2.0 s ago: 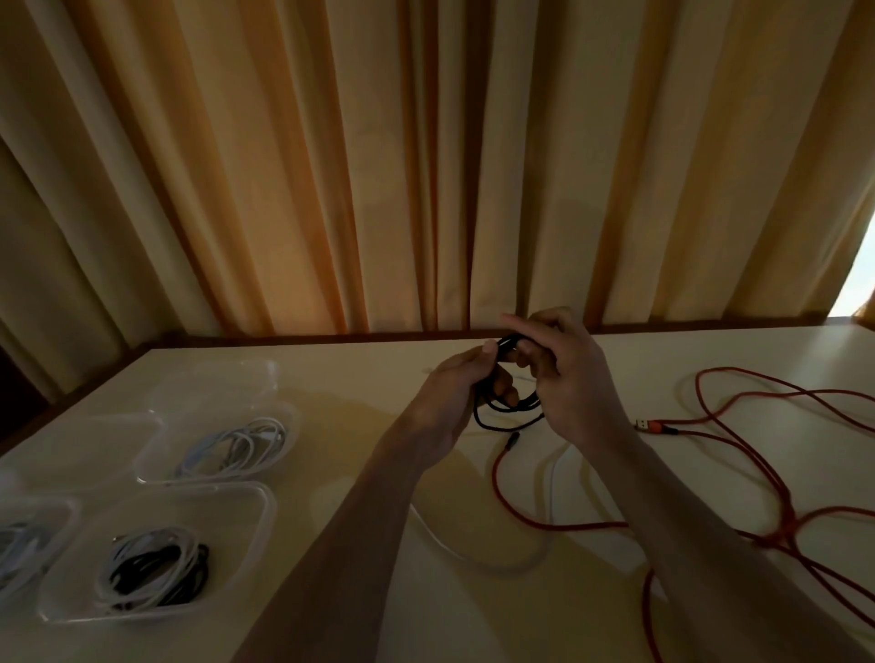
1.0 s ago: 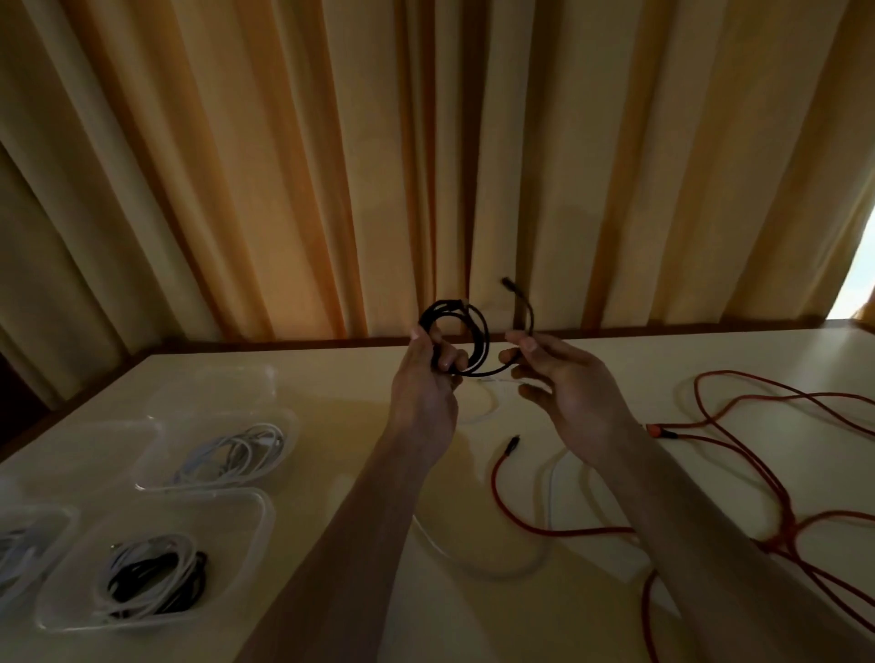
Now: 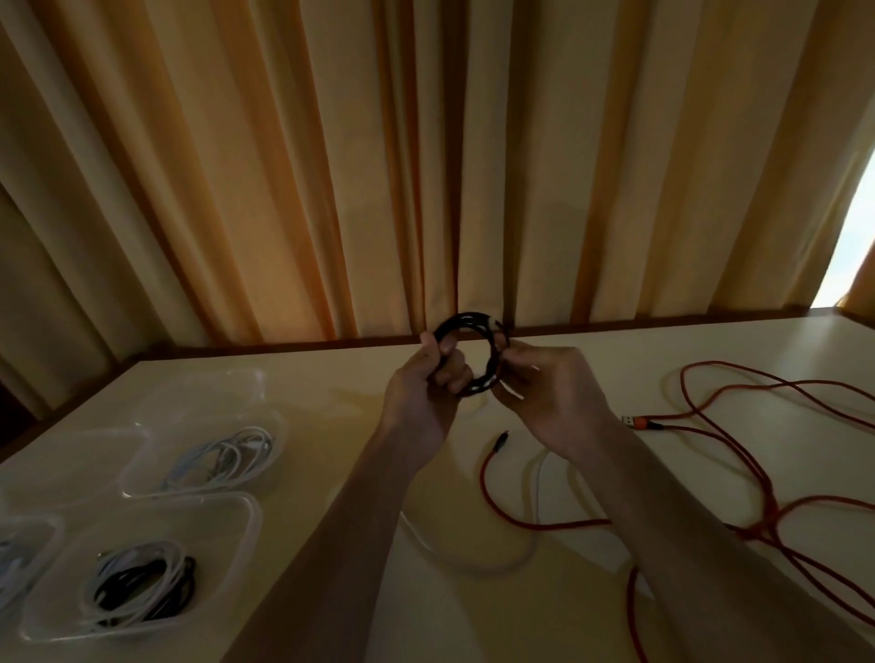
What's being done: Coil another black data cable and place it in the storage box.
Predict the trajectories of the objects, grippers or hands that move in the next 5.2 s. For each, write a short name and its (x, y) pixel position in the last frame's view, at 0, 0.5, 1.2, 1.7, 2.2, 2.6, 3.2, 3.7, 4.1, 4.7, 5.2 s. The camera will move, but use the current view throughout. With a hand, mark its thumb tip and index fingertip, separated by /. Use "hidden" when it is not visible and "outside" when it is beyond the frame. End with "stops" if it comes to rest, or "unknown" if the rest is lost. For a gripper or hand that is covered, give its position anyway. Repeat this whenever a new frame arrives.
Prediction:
black data cable: (468, 353) (471, 367) (486, 393) (489, 388) (489, 385) (485, 387) (494, 394) (478, 399) (482, 411) (473, 402) (469, 400)
left hand: (433, 335)/(454, 357) (436, 344)/(451, 364) (459, 357)/(472, 368) (460, 367)/(480, 357) (461, 357)/(486, 351) (449, 365)/(454, 355) (474, 359)/(493, 376) (463, 370)/(485, 365) (482, 356)/(490, 377) (450, 354)/(465, 372) (441, 350)/(459, 371)
right hand: (507, 356)/(499, 348) (521, 335)/(508, 324) (488, 376)/(493, 353) (500, 361)/(496, 355) (504, 352)/(492, 349) (493, 355)/(484, 350) (501, 356)/(498, 347) (499, 354)/(500, 353) (496, 351)/(497, 351) (497, 353)/(491, 359) (478, 380)/(466, 365)

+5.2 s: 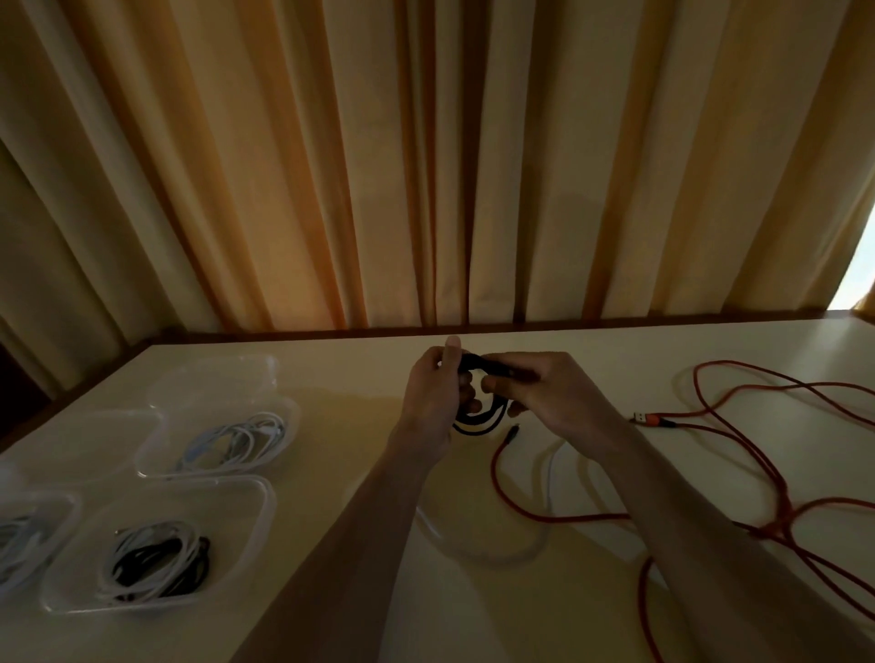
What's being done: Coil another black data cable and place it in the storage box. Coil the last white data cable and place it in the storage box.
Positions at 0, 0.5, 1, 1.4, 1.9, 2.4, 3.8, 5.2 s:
black data cable: (483, 391) (482, 371) (312, 431) (91, 472) (54, 421) (86, 453) (101, 454) (101, 454)
white data cable: (492, 561) (492, 561) (492, 561) (492, 561) (492, 561) (492, 561) (492, 561) (528, 492)
left hand: (454, 341)/(471, 362) (461, 363)/(454, 329) (268, 431)/(256, 401) (49, 478)/(35, 442) (10, 430)/(24, 397) (33, 470)/(71, 447) (486, 435)/(490, 417) (491, 421)/(481, 395)
right hand: (491, 372)/(479, 357) (502, 364)/(494, 348) (340, 413)/(328, 395) (149, 443)/(153, 411) (111, 420)/(125, 403) (132, 439)/(140, 431) (568, 412)/(582, 411) (537, 394)/(534, 387)

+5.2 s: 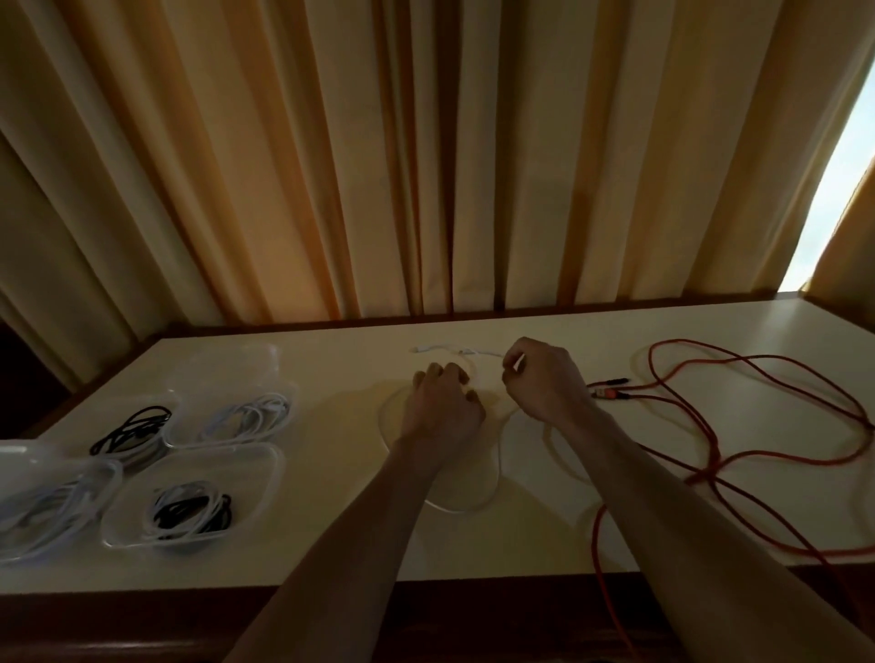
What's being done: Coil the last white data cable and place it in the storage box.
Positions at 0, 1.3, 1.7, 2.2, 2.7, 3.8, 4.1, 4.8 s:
white data cable: (495, 451) (459, 378) (447, 380) (443, 390) (425, 395) (431, 390) (439, 372) (488, 375)
left hand: (467, 395)/(459, 374) (439, 346)/(455, 340) (440, 333)/(458, 319) (423, 326)/(443, 318) (383, 320)/(396, 316) (364, 351)/(391, 344) (379, 324)/(398, 335) (450, 330)/(486, 352)
right hand: (506, 371)/(504, 365) (491, 344)/(481, 329) (474, 343)/(475, 340) (436, 369)/(438, 349) (422, 416)/(421, 419) (465, 399)/(471, 398) (480, 363)/(480, 369) (466, 344)/(456, 321)

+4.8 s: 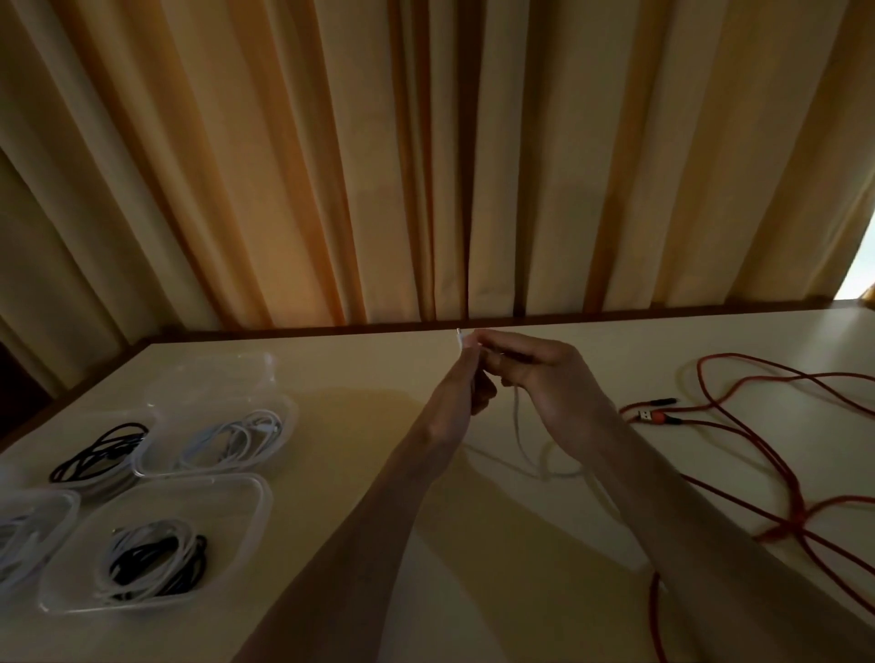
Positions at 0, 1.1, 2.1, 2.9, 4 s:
white data cable: (509, 390) (462, 388) (438, 365) (481, 349) (453, 345)
left hand: (471, 339)/(512, 366) (418, 327)/(444, 370) (396, 315)/(421, 333) (454, 335)/(471, 351) (427, 324)/(456, 323)
right hand: (489, 357)/(477, 330) (483, 362)/(472, 341) (490, 421)/(486, 419) (482, 348)/(480, 332) (505, 340)/(485, 355)

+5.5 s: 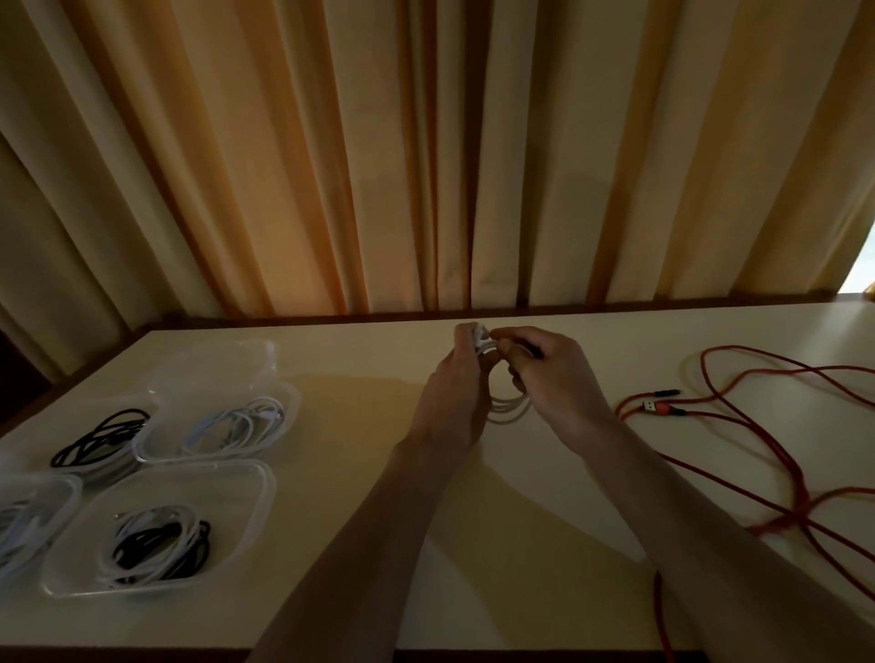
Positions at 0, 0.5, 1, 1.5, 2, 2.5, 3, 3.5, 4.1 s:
white data cable: (500, 377) (503, 375) (527, 358) (518, 352) (497, 364) (487, 378) (481, 364) (465, 365) (491, 367)
left hand: (498, 346)/(486, 327) (483, 367)/(480, 353) (522, 352)/(469, 336) (504, 348)/(531, 358) (467, 337)/(497, 366) (446, 335)/(486, 360) (446, 335)/(471, 347) (426, 329)/(447, 341) (469, 330)/(489, 345)
right hand: (509, 340)/(493, 329) (511, 356)/(498, 324) (558, 347)/(534, 327) (536, 361)/(530, 332) (511, 366)/(501, 324) (501, 362)/(485, 356) (510, 342)/(504, 323) (493, 352)/(490, 346) (513, 342)/(501, 331)

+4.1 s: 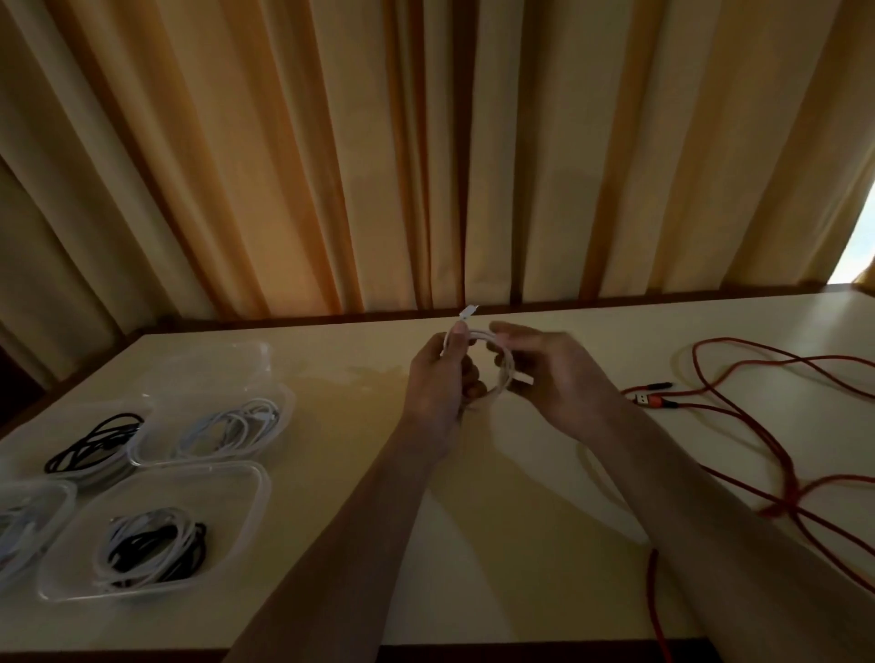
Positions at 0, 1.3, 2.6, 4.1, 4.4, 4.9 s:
white data cable: (484, 364) (503, 369) (498, 366) outside outside (16, 459)
left hand: (462, 327)/(482, 342) (476, 358)/(502, 332) (474, 349)/(475, 334) outside outside (23, 443)/(25, 437)
right hand: (506, 339)/(494, 328) (515, 345)/(503, 333) (492, 336)/(492, 321) (58, 414)/(30, 400) (71, 409)/(61, 397) (97, 430)/(93, 421)

